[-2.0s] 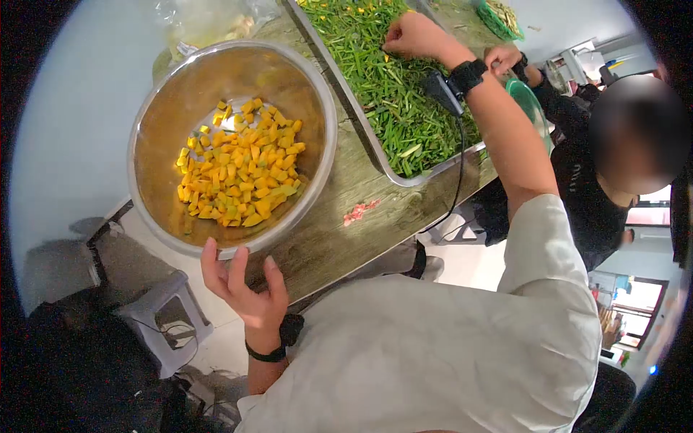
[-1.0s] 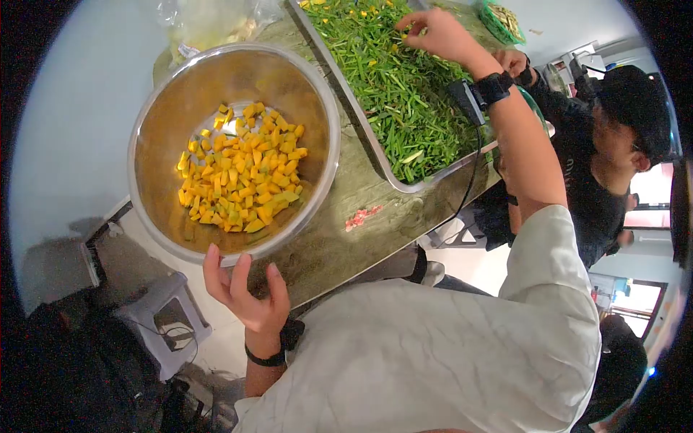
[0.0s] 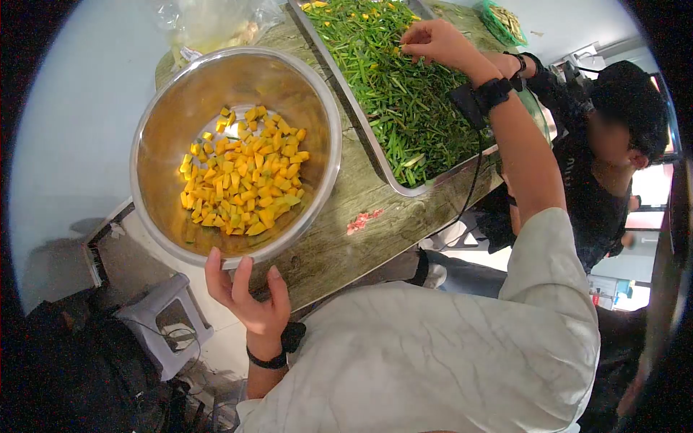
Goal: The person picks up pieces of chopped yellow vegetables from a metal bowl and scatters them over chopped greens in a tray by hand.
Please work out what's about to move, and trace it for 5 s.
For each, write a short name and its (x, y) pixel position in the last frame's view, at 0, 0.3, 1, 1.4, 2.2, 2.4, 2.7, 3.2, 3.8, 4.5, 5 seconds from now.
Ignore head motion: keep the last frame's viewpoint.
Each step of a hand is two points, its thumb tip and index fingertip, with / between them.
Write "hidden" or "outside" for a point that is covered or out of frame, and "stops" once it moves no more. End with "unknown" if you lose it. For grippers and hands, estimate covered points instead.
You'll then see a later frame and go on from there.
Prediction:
right hand: (404, 48)/(405, 47) (401, 46)/(402, 42) (316, 218)/(303, 208) (346, 219)/(388, 223) (332, 229)/(373, 231) (329, 229)/(372, 229) (335, 215)/(382, 223) (390, 80)/(385, 70) (391, 77)/(375, 62) (375, 81)/(380, 75) (278, 161)/(266, 147)

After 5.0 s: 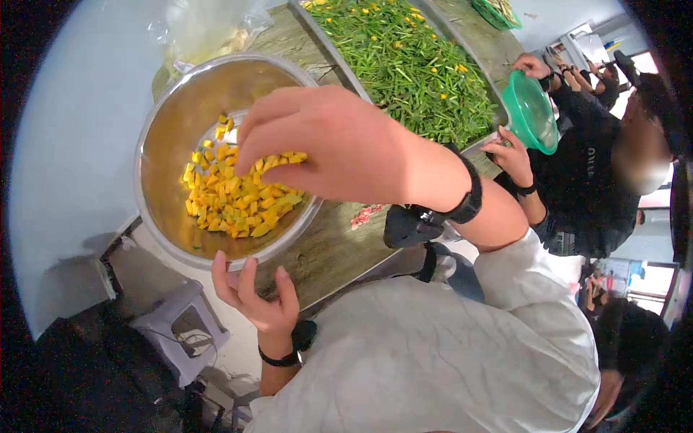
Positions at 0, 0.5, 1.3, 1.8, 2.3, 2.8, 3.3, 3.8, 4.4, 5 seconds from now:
small yellow pumpkin piece: hidden hidden hidden hidden hidden hidden hidden (441, 91) (441, 91) (427, 85)
clump of chopped greens: hidden hidden hidden hidden hidden (349, 37) (358, 39) (397, 62) hidden hidden
right hand: (271, 162)/(258, 149) (454, 74)/(469, 55) (382, 40)/(377, 33) (374, 32)/(371, 27) (284, 57)/(271, 53) (356, 47)/(342, 31) (362, 57)/(345, 34) (422, 48)/(398, 50) (416, 79)/(393, 53) (427, 82)/(419, 65)

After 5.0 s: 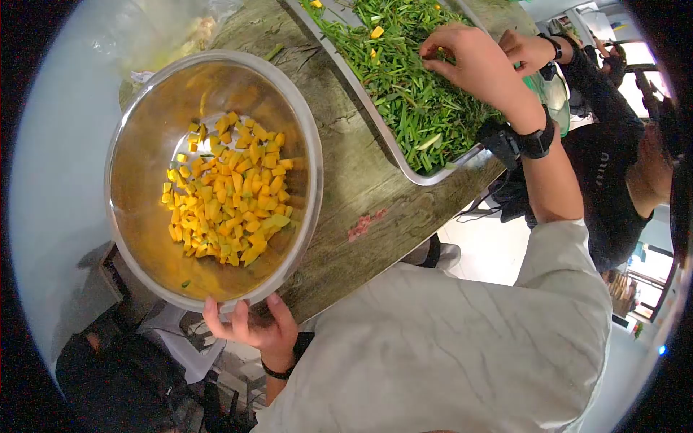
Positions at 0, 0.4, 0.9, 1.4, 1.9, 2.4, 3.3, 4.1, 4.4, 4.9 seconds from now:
small yellow pumpkin piece: (435, 72) (424, 67) (426, 61) (430, 40) (434, 49) (438, 51) hidden hidden hidden hidden
thin yellow pumpkin piece: (374, 55) (374, 55) (374, 55) (374, 55) (374, 55) (374, 55) hidden hidden (394, 60) (391, 64)
right hand: (435, 65)/(424, 45) (439, 87)/(432, 59) (434, 65)/(425, 50) (436, 48)/(422, 28) (443, 56)/(428, 40) (441, 55)/(430, 40) (322, 118)/(280, 88) (404, 62)/(398, 52) (410, 53)/(408, 42) (404, 54)/(398, 44)

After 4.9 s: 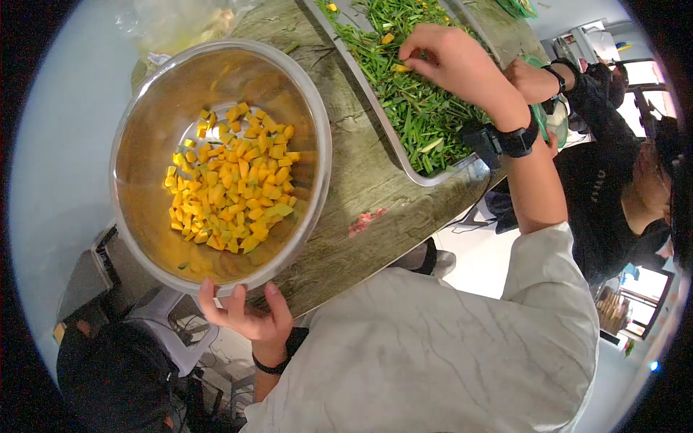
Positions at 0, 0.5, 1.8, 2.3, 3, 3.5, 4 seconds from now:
thin yellow pumpkin piece: (401, 68) (407, 51) hidden hidden hidden hidden hidden
yellow pumpkin chunk: (387, 38) (387, 38) (388, 38) (401, 32) hidden hidden hidden
right hand: (413, 60)/(408, 50) (415, 52)/(404, 38) (395, 36)/(395, 28) (406, 30)/(406, 25) (380, 59)/(371, 37) (405, 23)/(395, 15) (396, 35)/(395, 31)

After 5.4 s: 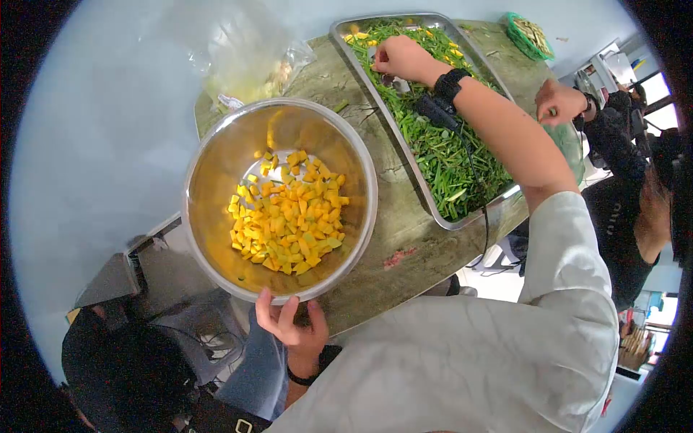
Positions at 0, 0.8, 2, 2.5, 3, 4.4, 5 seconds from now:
left hand: (307, 302)/(290, 297) (310, 303)/(291, 300) (300, 322)/(286, 319) (288, 318)/(276, 324) (308, 304)/(293, 304) (307, 304)/(291, 293) (305, 303)/(291, 292)
right hand: (379, 68)/(384, 65) (361, 54)/(365, 54) (373, 63)/(370, 59) (382, 68)/(381, 63) (385, 72)/(383, 67) (425, 57)/(419, 56) (294, 94)/(305, 92)

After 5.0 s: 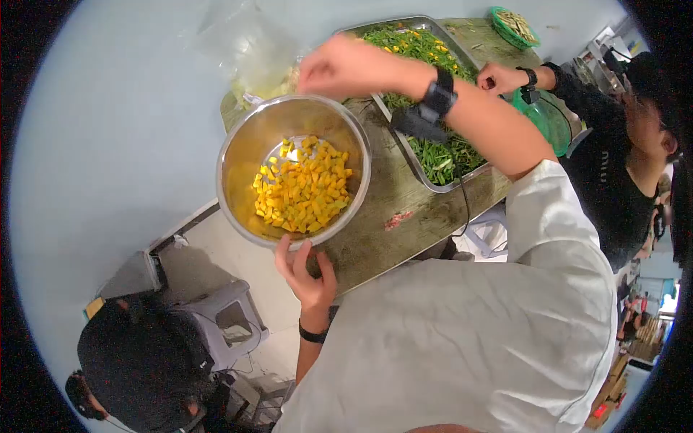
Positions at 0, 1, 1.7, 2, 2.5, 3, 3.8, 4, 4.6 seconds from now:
yellow pumpkin chunk: hidden hidden (357, 40) (343, 29) hidden hidden hidden hidden hidden
left hand: (317, 255)/(305, 240) (318, 264)/(308, 252) (317, 260)/(310, 252) (315, 262)/(310, 251) (319, 261)/(305, 252) (317, 263)/(310, 253) stops
right hand: (305, 85)/(312, 85) (340, 48)/(342, 45) (358, 42)/(358, 36) (347, 28)/(347, 25) (340, 36)/(342, 37) (377, 54)/(376, 45) (371, 56)/(373, 51) stops

